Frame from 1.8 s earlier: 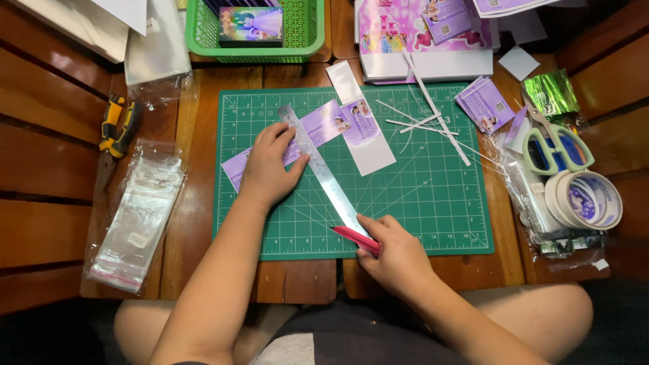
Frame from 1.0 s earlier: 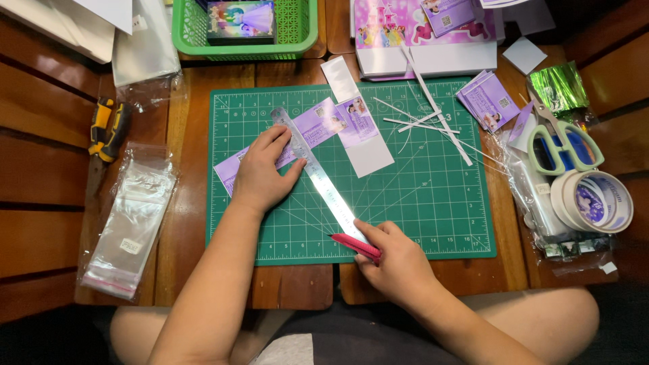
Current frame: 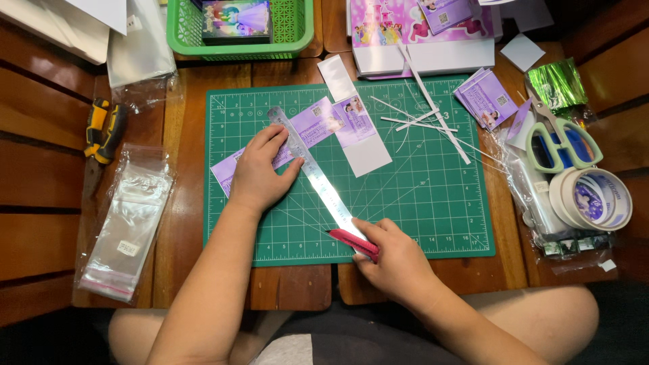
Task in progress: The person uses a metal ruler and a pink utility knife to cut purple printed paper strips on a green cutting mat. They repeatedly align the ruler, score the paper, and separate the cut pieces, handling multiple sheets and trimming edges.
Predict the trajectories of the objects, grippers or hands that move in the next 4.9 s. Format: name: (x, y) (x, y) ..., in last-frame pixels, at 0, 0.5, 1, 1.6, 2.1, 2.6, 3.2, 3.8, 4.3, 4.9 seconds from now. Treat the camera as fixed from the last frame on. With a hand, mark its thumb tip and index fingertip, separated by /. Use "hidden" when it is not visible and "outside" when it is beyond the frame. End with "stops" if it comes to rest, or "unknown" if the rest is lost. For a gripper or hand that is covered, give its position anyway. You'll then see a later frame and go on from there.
metal ruler: (320, 184) (321, 184) (322, 186) (295, 151) (298, 152) (319, 181) (321, 183) (313, 185) (285, 200) (276, 205)
pink utility knife: (355, 242) (361, 241) (320, 140) (294, 133) (291, 138) (313, 163) (369, 241) (360, 246) (327, 255) (321, 263)
purple printed paper strip: (283, 148) (282, 149) (235, 168) (233, 169) (234, 171) (233, 171) (269, 152) (255, 156) (243, 163) (240, 170)
left hand: (300, 161)/(286, 131) (300, 160)/(286, 131) (301, 164)/(287, 135) (299, 161)/(286, 133) (300, 154)/(290, 133) (304, 160)/(289, 134) (285, 172)/(256, 135) (265, 167)/(241, 138) (240, 166)/(231, 148) (262, 182)/(240, 150)
right hand: (361, 254)/(349, 218) (355, 260)/(356, 219) (326, 164)/(324, 124) (300, 150)/(294, 124) (299, 155)/(292, 129) (322, 183)/(312, 159) (365, 276)/(376, 239) (363, 277)/(362, 241) (338, 276)/(329, 238) (334, 288)/(323, 248)

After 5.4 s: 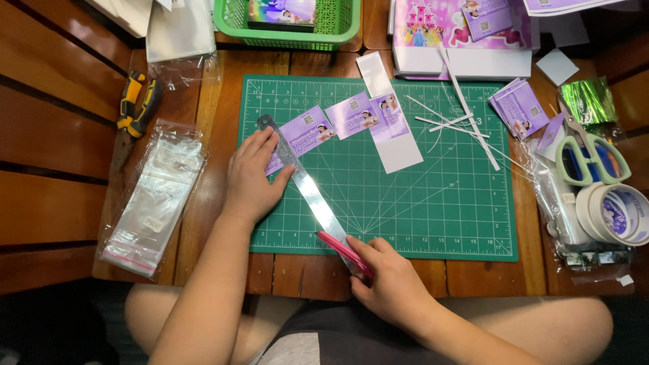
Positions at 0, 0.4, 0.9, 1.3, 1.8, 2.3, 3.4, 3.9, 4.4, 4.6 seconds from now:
pink utility knife: (345, 252) (343, 253) (343, 253) (343, 253) (344, 253) (346, 254) (280, 139) (285, 146) (307, 176) (334, 171)
right hand: (355, 276)/(347, 238) (354, 277)/(345, 237) (355, 278)/(346, 238) (353, 277)/(345, 237) (353, 276)/(345, 237) (353, 282)/(345, 237) (287, 157)/(282, 130) (292, 168)/(286, 142) (316, 201)/(307, 171) (347, 194)/(339, 159)

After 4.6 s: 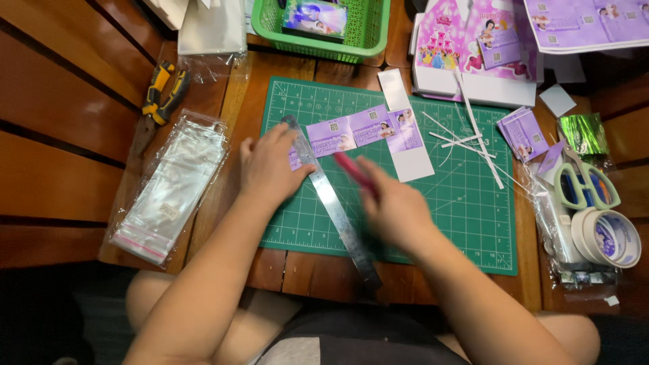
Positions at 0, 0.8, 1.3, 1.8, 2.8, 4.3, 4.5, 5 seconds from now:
pink utility knife: (356, 174) (368, 107) (341, 112) (342, 108) (463, 143) (462, 151) (458, 164) (443, 167)
purple printed paper strip: (294, 158) (279, 155) (281, 155) (281, 156) (239, 89) (403, 169) stops
purple printed card: (371, 125) (368, 131) (350, 141) (342, 140) (429, 160) (404, 169) stops
purple printed card: (331, 137) (331, 137) (331, 137) (335, 139) (422, 162) (425, 167) (428, 171) (434, 168)
left hand: (313, 170)/(294, 135) (289, 179)/(259, 142) (289, 181)/(257, 141) (284, 182)/(264, 146) (228, 90)/(221, 82) (393, 169)/(390, 158) (401, 176)/(399, 167) (397, 174)/(402, 156)
right hand: (368, 197)/(362, 163) (377, 147)/(375, 108) (353, 155)/(344, 114) (352, 147)/(352, 116) (438, 168)/(453, 165) (434, 175)/(441, 156) (433, 183)/(434, 172) (424, 178)/(426, 162)

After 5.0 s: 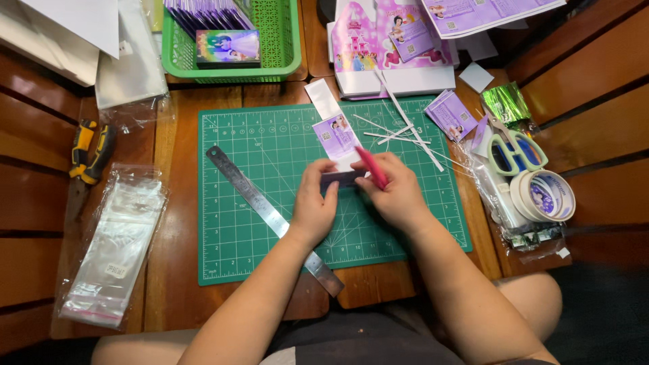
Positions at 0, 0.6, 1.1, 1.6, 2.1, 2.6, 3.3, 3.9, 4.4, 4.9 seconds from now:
metal ruler: (271, 216) (271, 216) (271, 216) (280, 222) (287, 225) (375, 187) (321, 192) (311, 210) stops
pink utility knife: (372, 167) (507, 74) (376, 205) (321, 274) (349, 261) (440, 261) (391, 270) (368, 280) (364, 281) (362, 281)
purple printed paper strip: (343, 177) (467, 96) (453, 114) stops
purple printed card: (343, 177) (467, 96) hidden hidden hidden hidden hidden hidden hidden hidden
purple printed card: (343, 177) (468, 96) hidden hidden hidden hidden hidden hidden hidden hidden
white strip with one purple card: (336, 135) (336, 135) (342, 136) (324, 121) (202, 184) (283, 152) (300, 149) (299, 154) (303, 152) (305, 151)
left hand: (334, 182)/(333, 165) (319, 169)/(306, 150) (346, 166)/(315, 127) (311, 122)/(304, 108) (182, 176)/(185, 164) (276, 136)/(281, 131) (281, 192)/(275, 175) (282, 189)/(272, 165) (288, 189)/(273, 164) (288, 188)/(272, 164)
right hand: (358, 181)/(355, 166) (476, 103)/(482, 93) (360, 232)/(370, 206) (329, 293)/(331, 260) (357, 287)/(357, 276) (423, 293)/(411, 278) (385, 283)/(377, 249) (371, 291)/(359, 251) stops

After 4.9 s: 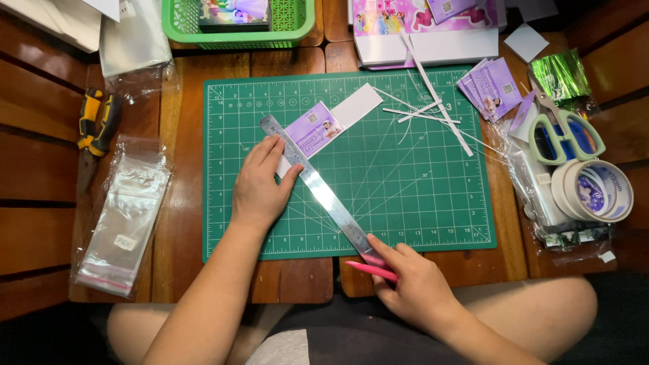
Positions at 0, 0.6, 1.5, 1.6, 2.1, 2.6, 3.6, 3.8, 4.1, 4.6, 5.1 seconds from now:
metal ruler: (319, 190) (319, 187) (319, 187) (319, 187) (319, 187) (323, 192) (297, 161) (298, 160) (300, 161) (319, 185) (320, 186)
pink utility knife: (372, 271) (373, 268) (379, 262) (379, 262) (380, 260) (394, 236) (290, 141) (286, 140) (290, 141) (311, 167) (376, 221)
white strip with one purple card: (315, 129) (315, 128) (314, 128) (314, 128) (315, 128) (315, 129) (318, 124) (319, 123) (318, 123) (317, 126) (334, 124)
left hand: (298, 167)/(282, 141) (299, 166)/(282, 140) (298, 166)/(281, 140) (298, 166)/(282, 140) (299, 167)/(282, 140) (301, 166)/(281, 140) (299, 170)/(283, 139) (292, 163)/(284, 140) (293, 160)/(284, 139) (306, 169)/(283, 140) (305, 169)/(284, 156)
right hand: (378, 279)/(369, 237) (377, 276)/(368, 236) (379, 274)/(369, 233) (378, 274)/(369, 234) (378, 274)/(369, 234) (388, 259)/(383, 205) (298, 161)/(290, 134) (297, 156)/(288, 132) (301, 159)/(293, 139) (321, 184)/(312, 162) (361, 264)/(377, 220)

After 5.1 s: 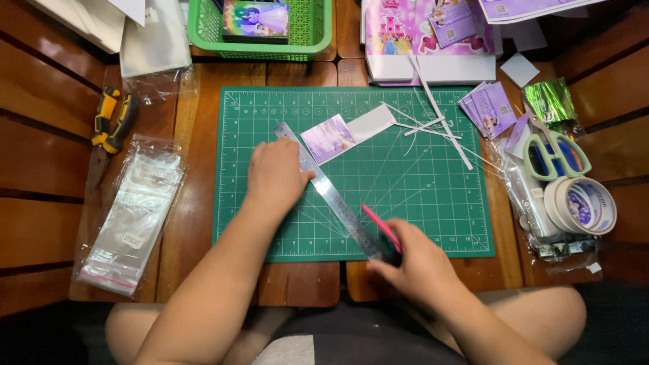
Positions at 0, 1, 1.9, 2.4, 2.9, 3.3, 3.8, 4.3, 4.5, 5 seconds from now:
metal ruler: (329, 193) (337, 196) (419, 177) (442, 179) (386, 179) (380, 183) stops
pink utility knife: (382, 227) (376, 256) (503, 287) (493, 262) (427, 243) (411, 242) (406, 249) stops
white strip with one purple card: (346, 134) (352, 130) (314, 163) (384, 128) (380, 137) (380, 137) (384, 134) stops
left hand: (315, 175)/(296, 162) (343, 162)/(313, 117) (356, 131)/(350, 133) (390, 160)/(407, 162) (342, 159)/(348, 143) (362, 159)/(357, 139) (366, 164)/(358, 143) (366, 164)/(358, 136) stops
right hand: (367, 268)/(384, 227) (389, 280)/(384, 246) (494, 329)/(480, 273) (482, 303)/(475, 256) (427, 272)/(427, 235) (418, 267)/(414, 225) (414, 273)/(411, 232) stops

